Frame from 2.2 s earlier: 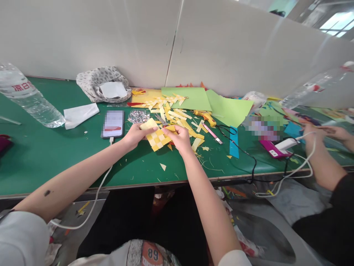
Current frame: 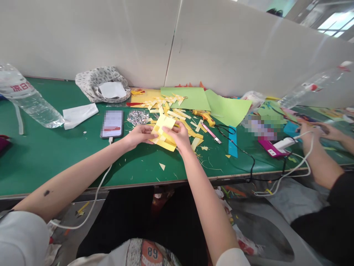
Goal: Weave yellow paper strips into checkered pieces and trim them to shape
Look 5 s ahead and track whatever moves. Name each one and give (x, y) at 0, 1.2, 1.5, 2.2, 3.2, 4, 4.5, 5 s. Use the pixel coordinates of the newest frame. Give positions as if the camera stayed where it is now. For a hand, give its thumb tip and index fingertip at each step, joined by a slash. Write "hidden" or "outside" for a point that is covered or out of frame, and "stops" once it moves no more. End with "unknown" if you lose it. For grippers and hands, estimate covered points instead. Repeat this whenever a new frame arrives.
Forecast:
yellow woven checkered paper piece: (165, 134) (165, 139) (165, 139) (165, 139) (165, 141) (164, 142) (164, 142) (171, 136)
left hand: (158, 137)/(159, 132) (155, 133)/(158, 136) (156, 132)/(159, 136) (150, 122)/(152, 123) (158, 133)/(155, 134) (157, 132)/(157, 133) (148, 121)/(146, 126) (148, 119)/(141, 128)
right hand: (163, 128)/(170, 122) (162, 131)/(168, 120) (163, 130)/(169, 121) (163, 130)/(169, 122) (162, 131)/(168, 123) (162, 133)/(166, 124) (161, 133)/(166, 124) (173, 123)/(182, 120)

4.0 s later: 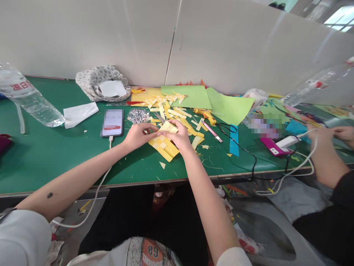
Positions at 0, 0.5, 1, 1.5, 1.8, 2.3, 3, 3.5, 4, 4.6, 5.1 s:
yellow woven checkered paper piece: (165, 141) (164, 140) (171, 134) (168, 136) (168, 136) (167, 138) (163, 144) (163, 144) (163, 144) (161, 137) (162, 137)
left hand: (157, 131)/(158, 132) (148, 120)/(146, 125) (148, 117)/(141, 127) (160, 141)/(160, 129) (161, 141)/(160, 130) (159, 129)/(157, 130) (158, 132)/(157, 136) (157, 134)/(156, 136) (160, 138)/(155, 140) (159, 135)/(157, 135) (160, 135)/(158, 135)
right hand: (162, 131)/(167, 122) (162, 132)/(166, 123) (174, 122)/(182, 119) (170, 123)/(178, 118) (171, 122)/(179, 118) (168, 125)/(175, 120) (160, 131)/(163, 128) (160, 132)/(163, 131) (160, 131)/(163, 131) (165, 129)/(167, 124) (166, 127)/(171, 122)

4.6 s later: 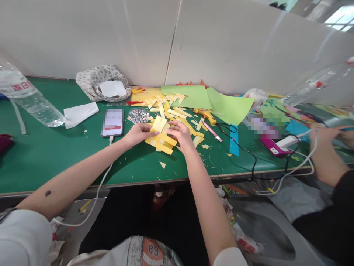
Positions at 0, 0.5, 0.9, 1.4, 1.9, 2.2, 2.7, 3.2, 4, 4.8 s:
yellow woven checkered paper piece: (161, 137) (162, 137) (162, 137) (161, 138) (156, 127) (153, 124) (154, 120) (151, 120) (152, 120) (153, 122)
left hand: (159, 135)/(157, 135) (160, 135)/(158, 135) (159, 135)/(158, 134) (159, 138)/(157, 136) (157, 130)/(157, 124) (153, 124)/(153, 121) (156, 130)/(156, 124) (155, 128)/(155, 122) (156, 128)/(155, 121) (157, 131)/(156, 122)
right hand: (165, 129)/(167, 124) (166, 127)/(171, 122) (163, 132)/(165, 124) (162, 133)/(162, 129) (165, 123)/(162, 124) (161, 130)/(166, 118) (165, 126)/(172, 121) (163, 127)/(162, 126) (163, 131)/(160, 126) (163, 128)/(169, 120)

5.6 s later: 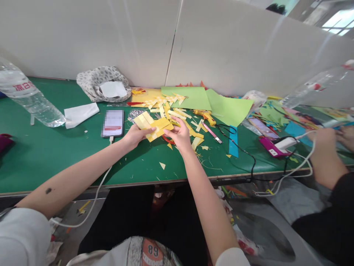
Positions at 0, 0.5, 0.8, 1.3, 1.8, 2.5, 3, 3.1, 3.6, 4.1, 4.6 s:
yellow woven checkered paper piece: (153, 127) (155, 130) (155, 131) (156, 133) (156, 136) (157, 136) (158, 134) (158, 135) (162, 138) (164, 143) (165, 139)
left hand: (156, 130)/(155, 124) (158, 132)/(157, 125) (158, 130)/(156, 125) (158, 132)/(156, 125) (158, 133)/(158, 129) (158, 133)/(158, 127) (158, 134)/(158, 124) (158, 135)/(158, 125) (157, 135)/(156, 128) (159, 140)/(157, 134) (154, 130)/(158, 128)
right hand: (164, 130)/(171, 117) (164, 130)/(174, 114) (163, 131)/(172, 115) (160, 134)/(167, 116) (162, 130)/(168, 117) (161, 131)/(166, 120) (162, 132)/(167, 121) (161, 135)/(165, 122) (161, 135)/(166, 122) (160, 135)/(161, 134) (165, 127)/(166, 128)

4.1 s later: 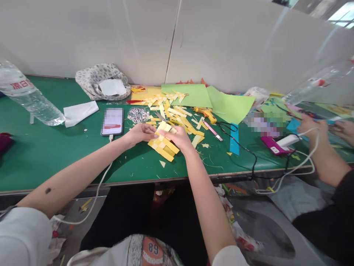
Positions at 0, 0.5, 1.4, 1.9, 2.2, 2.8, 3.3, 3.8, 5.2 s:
yellow woven checkered paper piece: (164, 141) (165, 137) (166, 136) (167, 135) (167, 135) (163, 138) (162, 138) (162, 138) (156, 129)
left hand: (159, 138)/(157, 132) (154, 128)/(158, 126) (157, 127)/(158, 125) (158, 130)/(158, 126) (157, 130)/(158, 126) (153, 123)/(154, 123) (158, 129)/(157, 129) (159, 134)/(156, 132) (157, 131)/(157, 125)
right hand: (160, 133)/(161, 132) (165, 125)/(166, 126) (167, 123)/(167, 126) (167, 122)/(169, 126) (167, 122)/(169, 126) (163, 125)/(165, 127) (163, 127)/(164, 125) (162, 126)/(166, 120) (160, 129)/(164, 121)

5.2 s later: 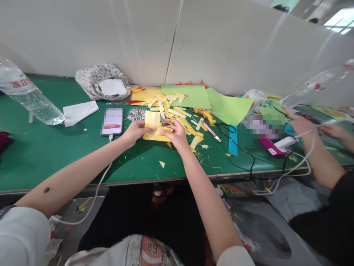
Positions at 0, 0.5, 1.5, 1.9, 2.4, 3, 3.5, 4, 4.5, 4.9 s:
left hand: (157, 132)/(157, 125) (157, 129)/(157, 125) (157, 129)/(152, 125) (155, 126)/(149, 123) (155, 127)/(150, 123) (156, 127)/(151, 123) (157, 130)/(155, 126) (157, 133)/(155, 129) (157, 132)/(156, 127) (157, 130)/(155, 125)
right hand: (160, 129)/(164, 122) (162, 127)/(166, 120) (160, 129)/(169, 117) (162, 127)/(173, 115) (162, 127)/(171, 116) (161, 128)/(168, 117) (162, 128)/(169, 117) (163, 127)/(171, 117) (163, 126)/(170, 117) (160, 131)/(167, 116)

